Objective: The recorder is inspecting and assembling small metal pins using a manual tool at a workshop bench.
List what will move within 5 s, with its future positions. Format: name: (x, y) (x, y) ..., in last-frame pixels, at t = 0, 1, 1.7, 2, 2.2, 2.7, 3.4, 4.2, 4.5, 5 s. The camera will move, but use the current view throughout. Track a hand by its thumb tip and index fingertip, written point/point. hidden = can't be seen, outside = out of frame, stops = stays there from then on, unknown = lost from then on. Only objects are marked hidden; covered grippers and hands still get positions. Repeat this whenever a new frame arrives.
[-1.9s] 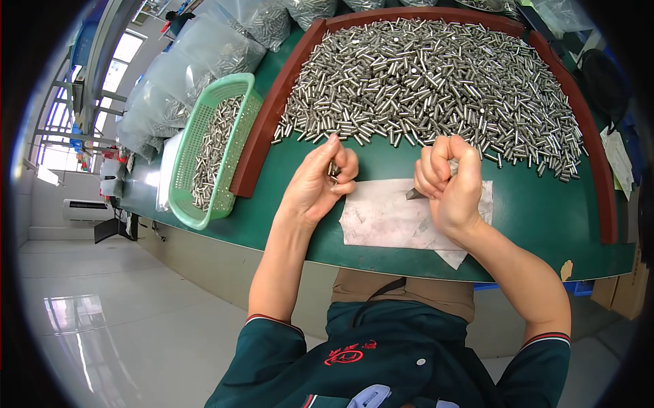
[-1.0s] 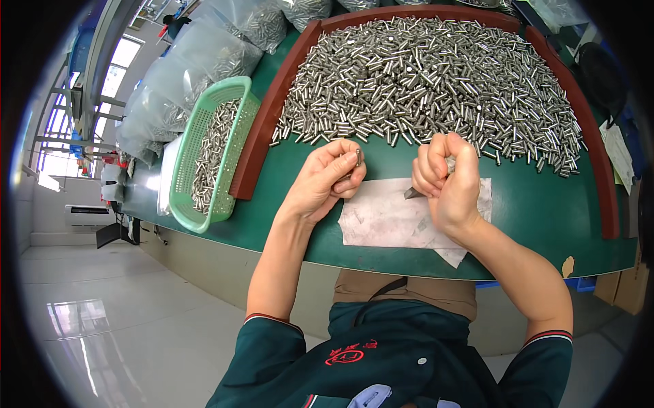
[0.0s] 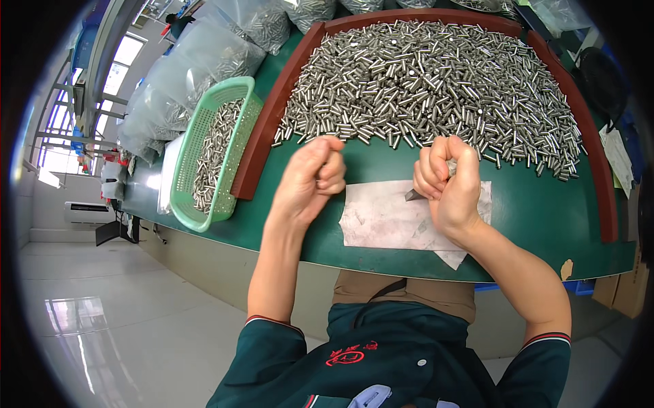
metal scraper tool with wrapped handle: (414, 195) (416, 194) (419, 195) (419, 196) (418, 196) (424, 193) (432, 188) (429, 188) (428, 188) (420, 198)
small metal pin: hidden hidden (404, 198) (404, 198) (404, 198) (405, 200) (377, 180) hidden hidden hidden
small metal pin: hidden hidden hidden hidden hidden hidden hidden (365, 141) (363, 142) (403, 200)
left hand: (317, 140)/(333, 144) (337, 148)/(334, 143) (397, 202)/(391, 200) (397, 202)/(391, 200) (397, 202)/(391, 199) (395, 202)/(391, 200) (371, 176)/(380, 173) (358, 144)/(357, 136) (356, 144)/(353, 140) (393, 203)/(385, 200)
right hand: (447, 138)/(443, 175) (446, 141)/(444, 175) (453, 145)/(450, 175) (455, 143)/(452, 177) (457, 138)/(452, 179) (437, 162)/(432, 196) (474, 134)/(470, 168) unknown

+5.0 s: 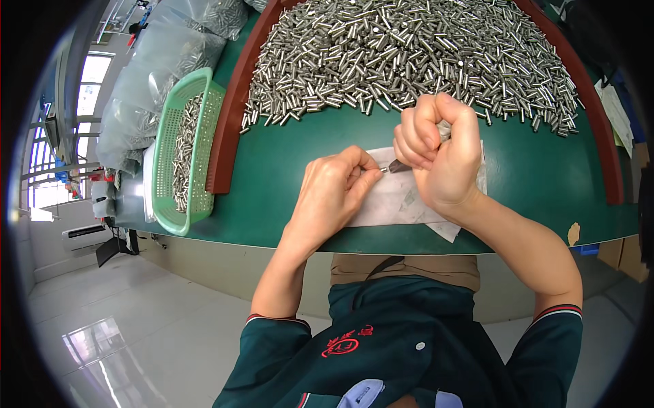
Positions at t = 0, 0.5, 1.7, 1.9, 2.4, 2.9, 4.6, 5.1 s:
metal scraper tool with wrapped handle: (399, 166) (394, 167) (411, 154) (413, 157) (413, 159) (412, 156) (412, 157) (396, 167)
handful of metal pins: hidden hidden (340, 167) hidden hidden hidden hidden (355, 175)
small metal pin: (383, 170) (382, 170) (375, 160) (351, 142) hidden hidden hidden hidden
left hand: (372, 175)/(364, 172) (372, 174)/(363, 173) (368, 164)/(361, 169) (341, 141)/(351, 141) (320, 108)/(319, 107) (339, 115)/(333, 112) (346, 130)/(350, 138) (379, 179)/(364, 175)
right hand: (433, 105)/(433, 142) (429, 96)/(429, 145) (451, 88)/(449, 127) (453, 90)/(452, 131) (450, 88)/(451, 131) (448, 89)/(449, 127) (451, 83)/(453, 126) (429, 103)/(432, 140)

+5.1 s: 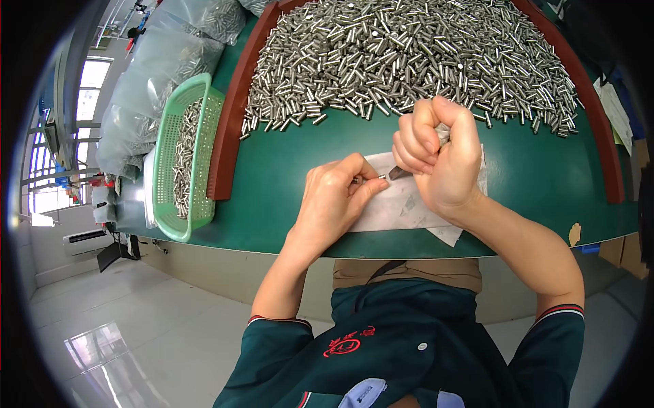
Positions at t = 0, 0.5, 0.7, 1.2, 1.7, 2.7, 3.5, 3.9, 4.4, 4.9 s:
metal scraper tool with wrapped handle: (399, 172) (394, 174) (392, 174) (397, 168) (400, 167) (404, 166) (397, 171) (421, 152) (404, 166) (404, 167)
handful of metal pins: (357, 181) (356, 182) (357, 182) (342, 173) (282, 137) hidden hidden hidden hidden hidden
small metal pin: (383, 177) (383, 179) (383, 179) (374, 168) hidden hidden hidden hidden hidden hidden
small metal pin: hidden hidden hidden hidden hidden (373, 163) (386, 176) (385, 176) (330, 150) hidden
left hand: (381, 184)/(366, 180) (379, 185)/(365, 182) (381, 186)/(364, 183) (370, 169)/(360, 175) (311, 119)/(310, 129) (358, 165)/(354, 165) (375, 182)/(371, 182) (377, 183)/(367, 184) (318, 147)/(331, 142) (309, 122)/(305, 116)

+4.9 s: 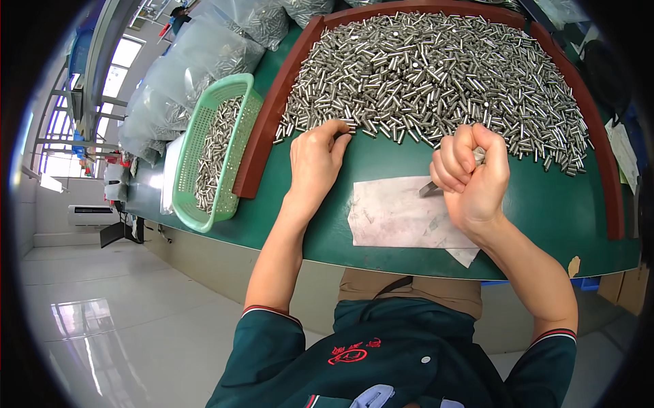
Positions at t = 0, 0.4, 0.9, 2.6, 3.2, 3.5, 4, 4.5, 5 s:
handful of metal pins: hidden hidden hidden hidden hidden (367, 182) (359, 175) (349, 167) hidden
small metal pin: (350, 132) (406, 194) (408, 195) hidden hidden hidden hidden hidden hidden
small metal pin: hidden hidden hidden hidden (379, 158) (398, 178) (382, 162) hidden hidden
left hand: (344, 137)/(341, 131) (393, 196)/(388, 195) (394, 200)/(388, 198) (345, 136)/(340, 135) (369, 162)/(367, 159) (387, 183)/(382, 183) (376, 159)/(387, 158) (342, 140)/(357, 160) (345, 139)/(345, 133)
right hand: (473, 126)/(470, 165) (468, 135)/(466, 171) (459, 134)/(457, 177) unknown

